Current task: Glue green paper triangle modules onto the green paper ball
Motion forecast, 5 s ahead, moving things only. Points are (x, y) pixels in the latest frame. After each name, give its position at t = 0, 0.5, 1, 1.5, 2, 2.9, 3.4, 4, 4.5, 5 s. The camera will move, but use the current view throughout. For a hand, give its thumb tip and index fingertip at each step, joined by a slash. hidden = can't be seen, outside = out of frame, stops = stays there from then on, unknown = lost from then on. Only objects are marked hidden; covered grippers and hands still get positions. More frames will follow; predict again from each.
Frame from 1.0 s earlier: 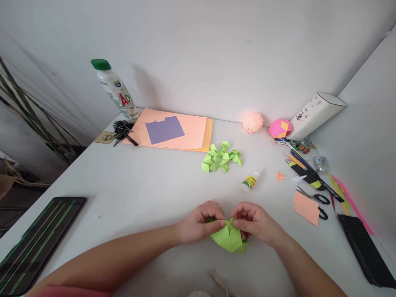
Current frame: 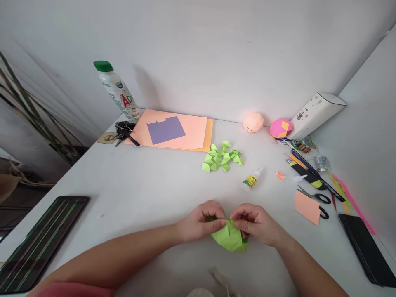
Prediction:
partly built green paper ball: (230, 238) (230, 240) (229, 240) (229, 240) (227, 232) (223, 231) (228, 219) (221, 218) (224, 207) (225, 223)
left hand: (227, 223)/(221, 230) (230, 225)/(222, 232) (230, 230)/(218, 234) (230, 231)/(218, 235) (227, 225)/(222, 228) (227, 223)/(223, 233) (206, 188)/(219, 194) (209, 189)/(237, 211) (209, 187)/(234, 198) (221, 214)/(224, 218)
right hand: (234, 221)/(232, 221) (232, 223)/(230, 223) (231, 224)/(229, 225) (229, 225)/(228, 225) (231, 218)/(228, 212) (227, 241)/(239, 241) (234, 231)/(238, 236) (234, 229)/(231, 238) (233, 223)/(228, 224) (232, 224)/(230, 230)

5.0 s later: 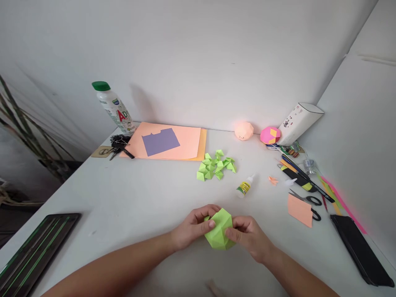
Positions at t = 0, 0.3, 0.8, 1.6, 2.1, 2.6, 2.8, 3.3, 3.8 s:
partly built green paper ball: (219, 230) (218, 232) (218, 234) (221, 256) (218, 257) stops
small glue bottle with yellow label: (244, 187) (244, 187) (244, 187) (245, 189) (248, 208) (245, 211) (245, 212) (246, 216) (246, 216)
left hand: (215, 221)/(218, 226) (216, 222)/(214, 228) (217, 225)/(219, 232) (221, 243)/(220, 246) stops
right hand: (226, 230)/(224, 237) (224, 244)/(220, 239) (223, 241)/(232, 240) (249, 193)/(237, 187) (255, 207)/(250, 200) (251, 211)/(246, 198) (250, 215)/(246, 200) (251, 221)/(247, 203) (252, 221)/(247, 203)

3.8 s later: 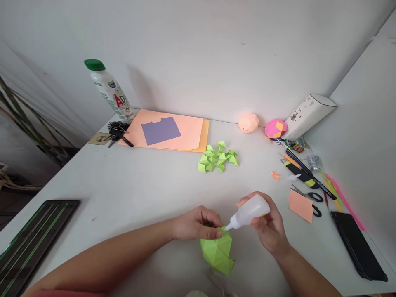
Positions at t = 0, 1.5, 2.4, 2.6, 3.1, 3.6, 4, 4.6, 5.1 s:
partly built green paper ball: (217, 252) (217, 253) (217, 252) (217, 253) (217, 251) (221, 241) (229, 232) (230, 229) (228, 223)
small glue bottle with yellow label: (250, 211) (256, 212) (261, 211) (263, 213) (266, 214) (264, 181) (258, 183) (264, 181) (264, 181)
green paper triangle module: (221, 167) (221, 167) (221, 167) (221, 167) (221, 167) (221, 167) (221, 167) (224, 167) (238, 205)
left hand: (222, 237)/(222, 238) (221, 238)/(219, 238) (220, 237)/(222, 239) (220, 237)/(222, 239) (220, 237)/(222, 238) (219, 232)/(223, 233) (225, 232)/(222, 233) (223, 234)/(220, 233) (219, 216)/(219, 221)
right hand: (255, 217)/(251, 198) (254, 217)/(250, 200) (254, 213)/(253, 197) (254, 217)/(252, 199) (256, 215)/(251, 198) (257, 184)/(267, 191) (254, 187)/(258, 195) (222, 171)/(221, 174) (240, 201)/(241, 207)

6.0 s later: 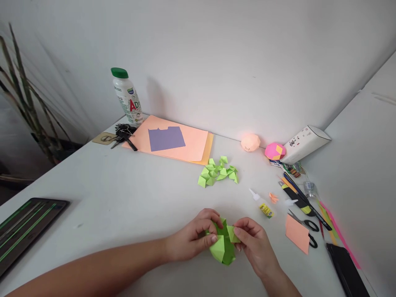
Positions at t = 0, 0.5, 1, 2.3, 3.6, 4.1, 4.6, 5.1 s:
green paper triangle module: (233, 234) (227, 235) (227, 239) (228, 240) (222, 246) stops
left hand: (216, 238)/(213, 243) (218, 240)/(212, 244) (218, 241)/(212, 245) (218, 240)/(213, 246) (217, 250)/(214, 250) (218, 250)/(215, 250) (217, 252)/(213, 252) (218, 248)/(214, 251)
right hand: (234, 226)/(236, 229) (231, 232)/(230, 232) (231, 235)/(230, 237) (231, 236)/(230, 241) (226, 243)/(226, 246) (227, 245)/(225, 248) stops

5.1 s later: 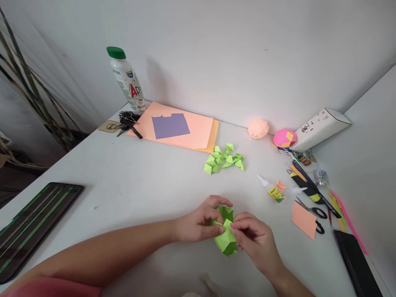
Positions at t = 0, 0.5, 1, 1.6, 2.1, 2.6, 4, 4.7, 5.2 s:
partly built green paper ball: (225, 233) (225, 234) (224, 235) (225, 221) (224, 226) (223, 236) stops
green paper triangle module: (228, 229) (229, 230) (231, 235) (238, 227) (237, 231) (233, 235) stops
left hand: (226, 231)/(222, 234) (227, 233)/(222, 234) (227, 238)/(222, 236) (225, 252)/(228, 195) (223, 244)/(231, 203) (223, 230)/(221, 237) (225, 235)/(220, 241) (226, 244)/(221, 240) (227, 242)/(223, 242)
right hand: (232, 230)/(232, 232) (229, 229)/(229, 228) (226, 236)/(229, 234) (238, 227)/(239, 220) (234, 238)/(234, 237) (227, 242)/(236, 243) (227, 242)/(241, 245) (228, 239)/(236, 243) (231, 229)/(235, 242)

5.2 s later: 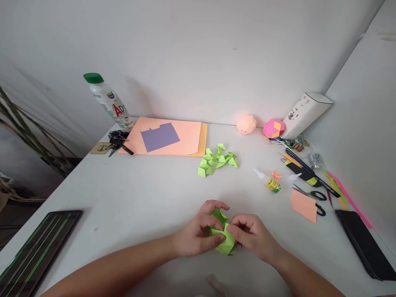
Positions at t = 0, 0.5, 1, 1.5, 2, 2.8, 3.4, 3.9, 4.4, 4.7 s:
partly built green paper ball: (223, 233) (223, 236) (224, 236) (224, 217) (225, 212) (222, 217) (235, 207) (225, 206) (219, 203) (221, 205)
green paper triangle module: (230, 233) (228, 234) (232, 226) (236, 215) (229, 222) (225, 230) (230, 221) (226, 222) (219, 216) (219, 217)
left hand: (225, 239)/(222, 240) (225, 238)/(220, 245) (217, 221)/(226, 221) (226, 244)/(220, 198) (211, 216)/(224, 203) (215, 224)/(229, 211) (225, 228)/(227, 239) (223, 217)/(232, 222) (218, 205)/(222, 211) (219, 210)/(219, 212)
right hand: (227, 226)/(234, 238) (224, 231)/(236, 241) (227, 228)/(237, 238) (234, 214)/(236, 230) (226, 220)/(230, 230) (223, 224)/(227, 237) (230, 222)/(236, 232) (227, 218)/(226, 228) (256, 199)/(248, 204) (264, 188)/(269, 176)

